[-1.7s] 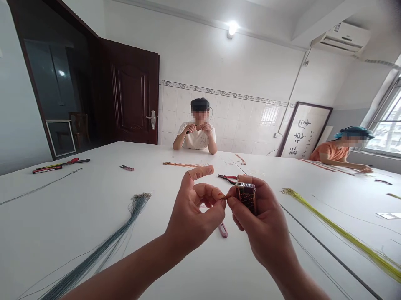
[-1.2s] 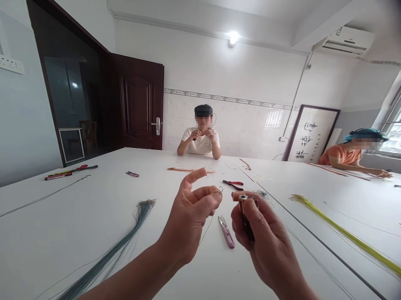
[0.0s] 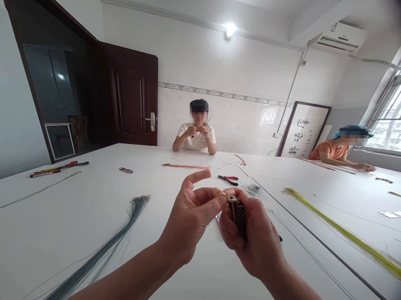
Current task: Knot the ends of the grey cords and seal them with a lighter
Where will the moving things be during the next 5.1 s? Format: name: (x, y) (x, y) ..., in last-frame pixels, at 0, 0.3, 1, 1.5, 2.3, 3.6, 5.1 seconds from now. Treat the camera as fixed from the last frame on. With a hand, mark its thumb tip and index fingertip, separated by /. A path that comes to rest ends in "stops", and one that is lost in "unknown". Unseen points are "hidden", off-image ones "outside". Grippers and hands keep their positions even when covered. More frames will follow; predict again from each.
gold and dark red lighter: (237, 217) (237, 217) (237, 216) (263, 204) (261, 201) (256, 204) (250, 207)
grey cord with metal hook: (223, 194) (223, 194) (223, 193) (223, 194) (226, 199) (229, 203) (225, 203)
left hand: (227, 192)/(209, 175) (226, 193)/(209, 175) (226, 193)/(209, 174) (227, 194)/(209, 175) (230, 200)/(211, 177) (233, 204)/(211, 176) (227, 204)/(207, 177)
right hand: (237, 192)/(227, 205) (236, 193)/(227, 204) (235, 192)/(224, 199) (260, 180)/(248, 184) (237, 198)/(246, 185) (237, 205)/(240, 188) (232, 204)/(237, 190)

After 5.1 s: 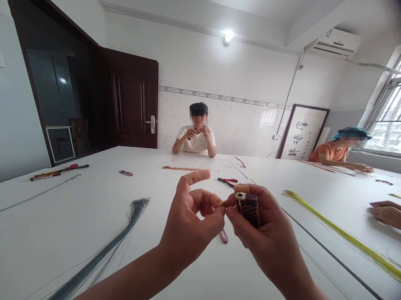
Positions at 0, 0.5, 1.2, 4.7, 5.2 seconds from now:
gold and dark red lighter: (248, 209) (257, 206) (221, 211) hidden (206, 249)
grey cord with metal hook: (224, 205) (232, 210) (205, 223) hidden hidden
left hand: (226, 206)/(206, 179) (229, 212)/(219, 184) (216, 190)/(202, 169) (247, 193)/(242, 187) (166, 188)/(163, 183)
right hand: (230, 206)/(235, 192) (236, 208)/(245, 191) (211, 217)/(211, 214) unknown

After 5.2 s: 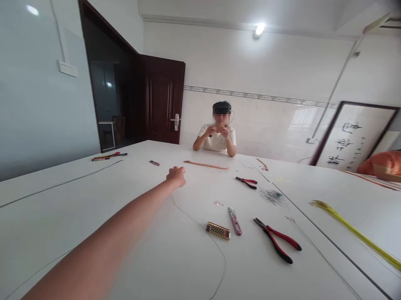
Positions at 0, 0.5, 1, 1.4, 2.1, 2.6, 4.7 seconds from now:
left hand: (186, 177)/(184, 173) (163, 190)/(163, 182) (166, 203)/(169, 182) (160, 202)/(169, 181) (163, 203)/(170, 182) (159, 199)/(168, 180) (166, 198)/(170, 193)

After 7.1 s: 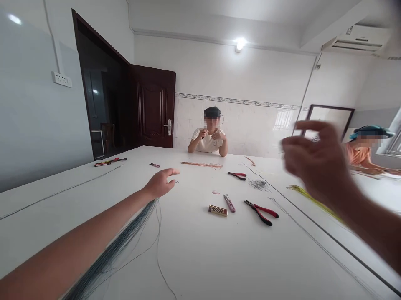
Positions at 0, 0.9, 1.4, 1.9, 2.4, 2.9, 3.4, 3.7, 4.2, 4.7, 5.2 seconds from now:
grey cord with metal hook: hidden (227, 161) (223, 166) (221, 167) (222, 165) (224, 168) stops
left hand: (180, 180)/(181, 175) (228, 159)/(219, 153) (222, 164)/(215, 160) (220, 164)/(212, 160) (220, 166)/(210, 156) (225, 166)/(214, 159) stops
right hand: (267, 151)/(271, 137) (231, 154)/(236, 149) (227, 160)/(229, 155) (224, 162)/(226, 160) (224, 165)/(226, 161) (228, 170)/(230, 162) (229, 166)/(228, 160) (227, 166)/(229, 159) (226, 164)/(228, 159) (227, 166)/(229, 160) (228, 169)/(230, 158)

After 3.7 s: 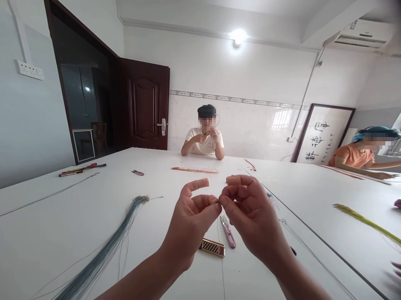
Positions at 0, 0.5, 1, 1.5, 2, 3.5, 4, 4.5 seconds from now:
gold and dark red lighter: (212, 247) (212, 247) (212, 247) (212, 247) (204, 246) (224, 218) (228, 212) (225, 217)
grey cord with metal hook: (219, 202) (218, 200) (221, 204) (220, 202) (206, 195) (213, 194) (218, 192) (215, 195)
left hand: (222, 200)/(207, 184) (220, 203)/(203, 183) (222, 204)/(207, 185) (219, 201)/(207, 184) (206, 191)/(193, 174) (214, 193)/(202, 181) (218, 194)/(203, 178) (215, 194)/(203, 182)
right hand: (224, 198)/(226, 186) (222, 195)/(226, 184) (224, 198)/(228, 186) (225, 203)/(229, 185) (210, 261)/(206, 247) (224, 198)/(222, 216) (227, 198)/(223, 211) (226, 195)/(222, 219)

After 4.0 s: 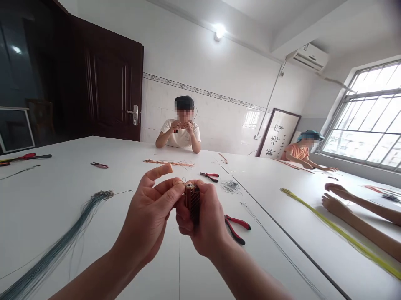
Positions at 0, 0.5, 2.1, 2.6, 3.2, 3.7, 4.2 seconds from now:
gold and dark red lighter: (192, 201) (188, 205) hidden (167, 237) stops
grey cord with metal hook: (184, 182) (181, 185) (182, 188) (184, 188) (185, 194) (185, 195) (190, 199)
left hand: (183, 184)/(170, 169) (180, 184)/(169, 173) (181, 187)/(171, 174) (182, 188)/(170, 174) (186, 192)/(174, 176) (189, 192)/(175, 177) (192, 196)/(182, 182)
right hand: (192, 188)/(188, 200) (192, 185)/(186, 208) (163, 220)/(163, 220) (185, 187)/(182, 182) (193, 185)/(195, 172) (190, 193)/(192, 175) (194, 196)/(192, 177)

